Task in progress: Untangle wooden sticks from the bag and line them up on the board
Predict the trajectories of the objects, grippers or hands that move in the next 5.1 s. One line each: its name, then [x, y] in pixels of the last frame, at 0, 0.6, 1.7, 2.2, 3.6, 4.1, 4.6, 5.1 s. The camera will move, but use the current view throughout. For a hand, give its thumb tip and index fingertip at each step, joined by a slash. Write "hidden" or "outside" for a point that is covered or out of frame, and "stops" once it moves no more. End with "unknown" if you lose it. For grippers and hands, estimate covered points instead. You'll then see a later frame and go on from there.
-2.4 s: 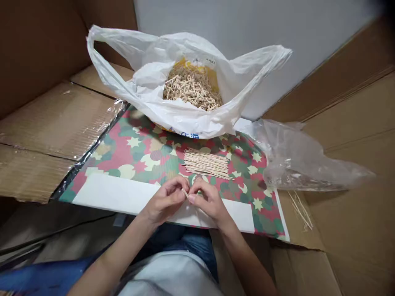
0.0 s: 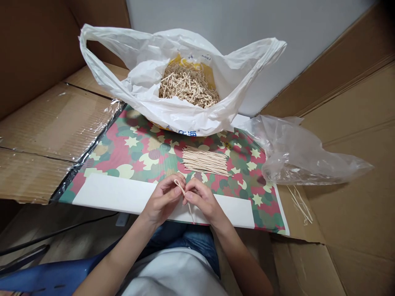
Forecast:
thin beige bendable stick: [184, 194] [188, 189] [189, 206] [188, 205] [191, 196] [194, 201] [198, 199] [199, 199]
left hand: [181, 189]/[183, 190] [181, 190]/[182, 192] [186, 221]/[189, 223] [185, 218]/[186, 220] [188, 204]/[188, 205] [195, 201]/[192, 203] [199, 199]/[196, 203] [200, 197]/[199, 193]
right hand: [186, 194]/[186, 196] [194, 199]/[196, 204] [191, 203]/[193, 206] [192, 203]/[193, 208] [192, 196]/[193, 201] [199, 203]/[199, 210] [199, 201]/[202, 202] [200, 201]/[204, 206]

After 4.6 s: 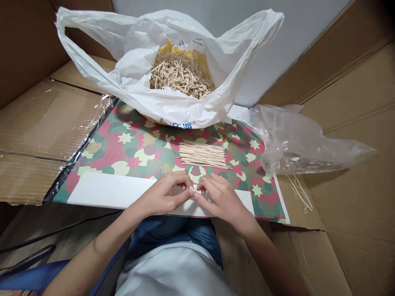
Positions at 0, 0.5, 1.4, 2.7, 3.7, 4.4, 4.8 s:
thin beige bendable stick: [194, 192] [196, 192] [194, 197] [195, 193] [196, 201] [198, 207] [198, 202]
left hand: [195, 191]/[193, 196] [196, 190]/[196, 186] [194, 197]/[194, 199] [190, 190]/[189, 195] [192, 196]/[189, 200] [198, 198]/[186, 210] [193, 193]/[181, 206]
right hand: [196, 193]/[199, 194] [196, 194]/[201, 198] [197, 195]/[201, 198] [201, 192]/[205, 199] [202, 200]/[205, 204] [201, 204]/[208, 213] [207, 204]/[211, 216]

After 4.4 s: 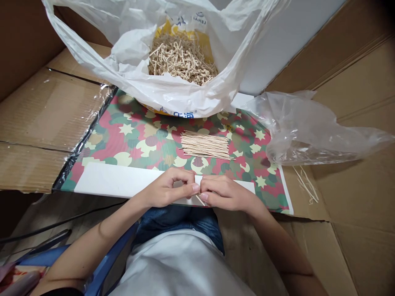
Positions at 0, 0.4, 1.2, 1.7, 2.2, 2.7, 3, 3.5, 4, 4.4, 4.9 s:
thin beige bendable stick: [199, 197] [199, 192] [204, 190] [201, 189] [199, 188] [196, 191] [200, 191] [199, 180] [200, 181] [205, 194] [207, 198]
left hand: [199, 188]/[187, 199] [194, 183]/[182, 195] [196, 188]/[199, 188] [192, 188]/[193, 191] [193, 191]/[195, 193] [189, 189]/[193, 191] [193, 189]/[198, 191] [186, 181]/[191, 176] [200, 190]/[199, 190] [198, 198]/[200, 200] [195, 206]/[194, 209]
right hand: [202, 194]/[210, 203] [208, 194]/[212, 205] [216, 184]/[205, 193] [199, 189]/[207, 200] [196, 193]/[210, 201] [196, 196]/[208, 206] [213, 186]/[205, 200] [206, 189]/[208, 196] [206, 194]/[204, 202] [208, 210]/[204, 205] [199, 202]/[207, 218]

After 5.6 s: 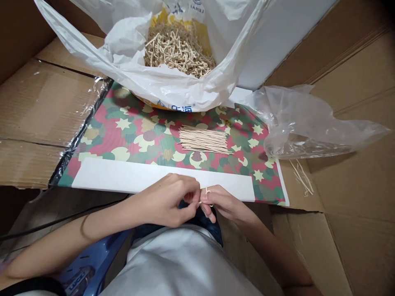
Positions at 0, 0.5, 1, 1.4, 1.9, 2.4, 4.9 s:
thin beige bendable stick: [204, 197] [206, 192] [205, 190] [208, 199] [206, 186] [200, 198] hidden
left hand: [193, 202]/[196, 203] [196, 190]/[199, 193] [202, 192]/[199, 198] [204, 200]/[194, 209] [204, 188]/[196, 200] [202, 212]/[186, 206] unknown
right hand: [201, 198]/[209, 216] [203, 188]/[207, 207] [207, 183]/[206, 204] [209, 199]/[215, 204] [221, 178]/[207, 189] [206, 204]/[216, 215] [220, 145]/[219, 145]

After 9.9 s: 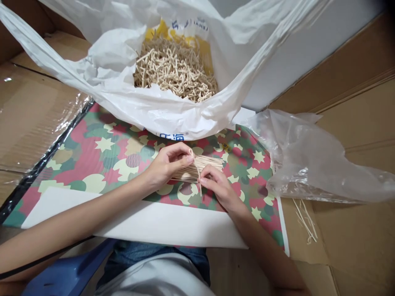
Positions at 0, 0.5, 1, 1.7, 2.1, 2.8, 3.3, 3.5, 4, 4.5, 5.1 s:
thin beige bendable stick: [198, 173] [198, 165] [200, 181] [201, 178] [202, 177] [201, 179] [200, 183] [200, 182] [201, 178] [203, 175] [193, 183]
left hand: [195, 158]/[191, 158] [194, 157]/[191, 159] [200, 184]/[199, 185] [203, 182]/[201, 183] [200, 180]/[201, 182] [202, 179]/[201, 179] [201, 185]/[199, 185] [201, 181]/[198, 182] [201, 177]/[199, 178] [202, 176]/[198, 176] [191, 183]/[192, 182]
right hand: [200, 179]/[202, 182] [205, 173]/[207, 178] [205, 174]/[206, 179] [205, 173]/[206, 178] [205, 173]/[205, 177] [201, 178]/[205, 184] [199, 184]/[204, 188] [201, 182]/[204, 186] [206, 176]/[205, 182] [207, 176]/[209, 182] [197, 183]/[199, 190]

